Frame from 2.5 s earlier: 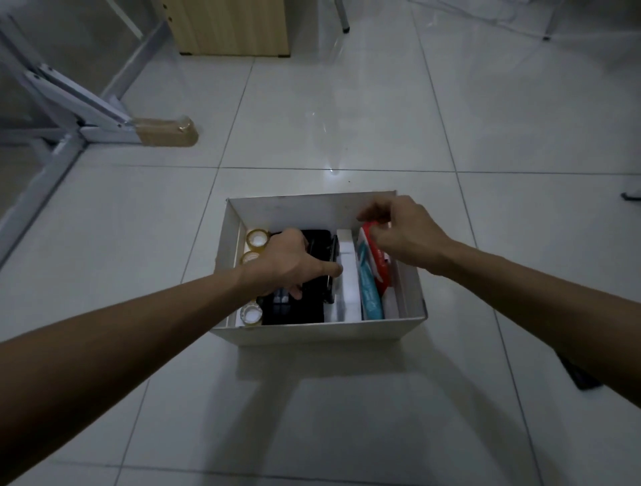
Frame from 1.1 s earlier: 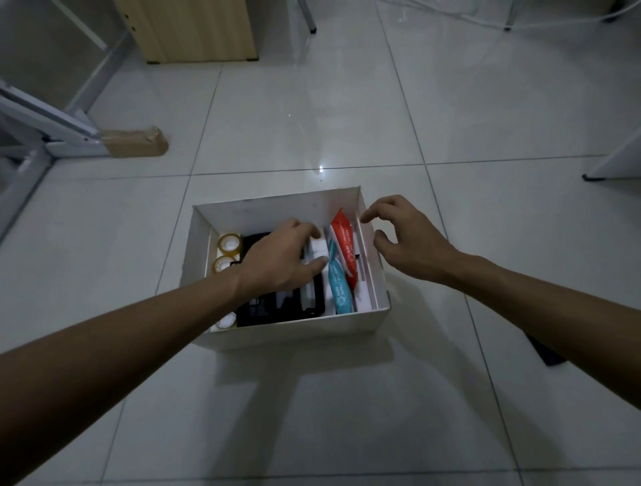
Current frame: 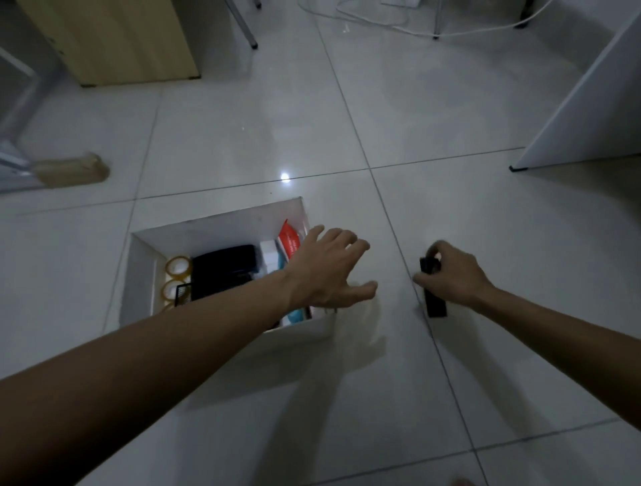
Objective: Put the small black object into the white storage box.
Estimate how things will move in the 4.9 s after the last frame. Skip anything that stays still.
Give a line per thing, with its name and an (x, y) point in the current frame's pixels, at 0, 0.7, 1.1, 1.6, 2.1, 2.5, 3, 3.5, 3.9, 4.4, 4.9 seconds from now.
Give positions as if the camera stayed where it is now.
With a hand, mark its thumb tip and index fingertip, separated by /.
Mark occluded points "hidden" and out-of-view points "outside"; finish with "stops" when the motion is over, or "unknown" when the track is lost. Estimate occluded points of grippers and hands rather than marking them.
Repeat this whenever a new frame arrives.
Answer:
small black rectangular box: (433, 287) (226, 226) (186, 257) (189, 259) (235, 241) (239, 251) (238, 255) (239, 262) (234, 260) (240, 289) (237, 297)
left hand: (377, 282)/(367, 243) (225, 244)/(229, 228) (211, 269)/(206, 260) (217, 271)/(210, 258) (194, 290)/(204, 279) (184, 290)/(204, 279) (175, 292)/(199, 282) stops
right hand: (415, 277)/(430, 262) (262, 205)/(258, 202) (217, 235)/(209, 225) (201, 241)/(210, 233) (254, 219)/(257, 215) (257, 230)/(266, 232) (252, 240)/(254, 230) (255, 249)/(265, 245) (250, 247)/(262, 236) (247, 270)/(253, 269) (253, 289)/(261, 271)

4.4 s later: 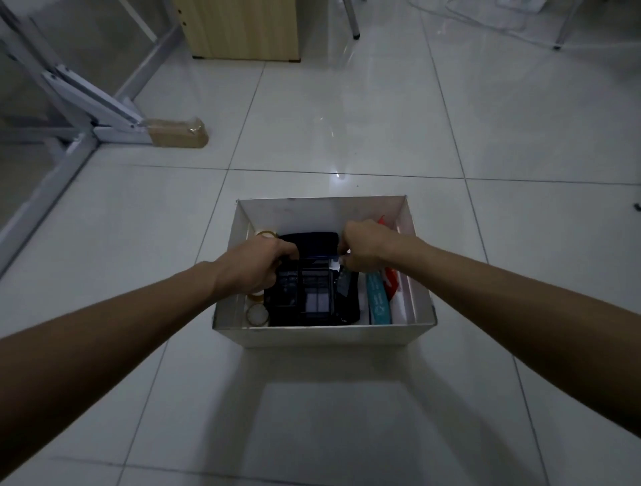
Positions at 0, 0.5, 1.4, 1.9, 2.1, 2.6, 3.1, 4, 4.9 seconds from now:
small black rectangular box: (346, 278) (349, 285) (344, 252) (354, 234) (354, 241) (350, 234) (347, 238) (337, 235) (321, 253)
left hand: (269, 266)/(296, 256) (272, 266)/(295, 258) (267, 266)/(294, 257) (270, 266)/(298, 256) (269, 266)/(298, 255) (291, 259)/(298, 262) (318, 245)/(315, 232) (278, 248)/(300, 246) (279, 255)/(296, 258)
right hand: (340, 259)/(343, 259) (344, 279)/(358, 263) (344, 249)/(345, 237) (364, 224)/(342, 207) (365, 228)/(347, 213) (351, 226)/(348, 205) (346, 234)/(355, 219) (344, 228)/(330, 206) (327, 246)/(321, 233)

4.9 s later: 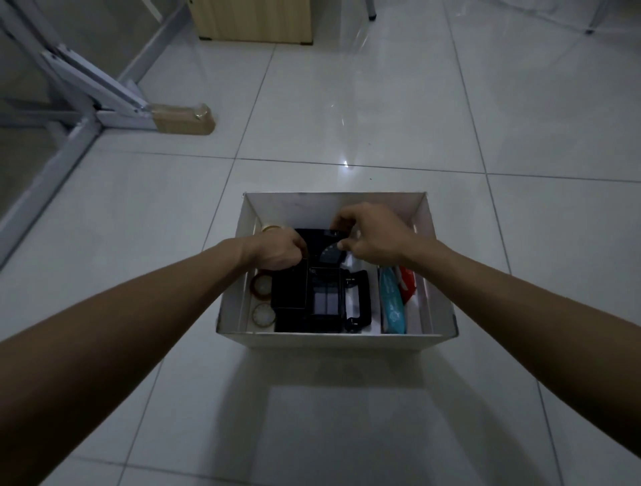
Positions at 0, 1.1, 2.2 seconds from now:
small black rectangular box: (332, 252) (301, 229) (291, 293)
left hand: (288, 253)/(305, 256) (292, 256)/(312, 239) (283, 277)/(284, 274)
right hand: (339, 245)/(333, 231) (314, 215)/(310, 205) (348, 240)/(330, 234)

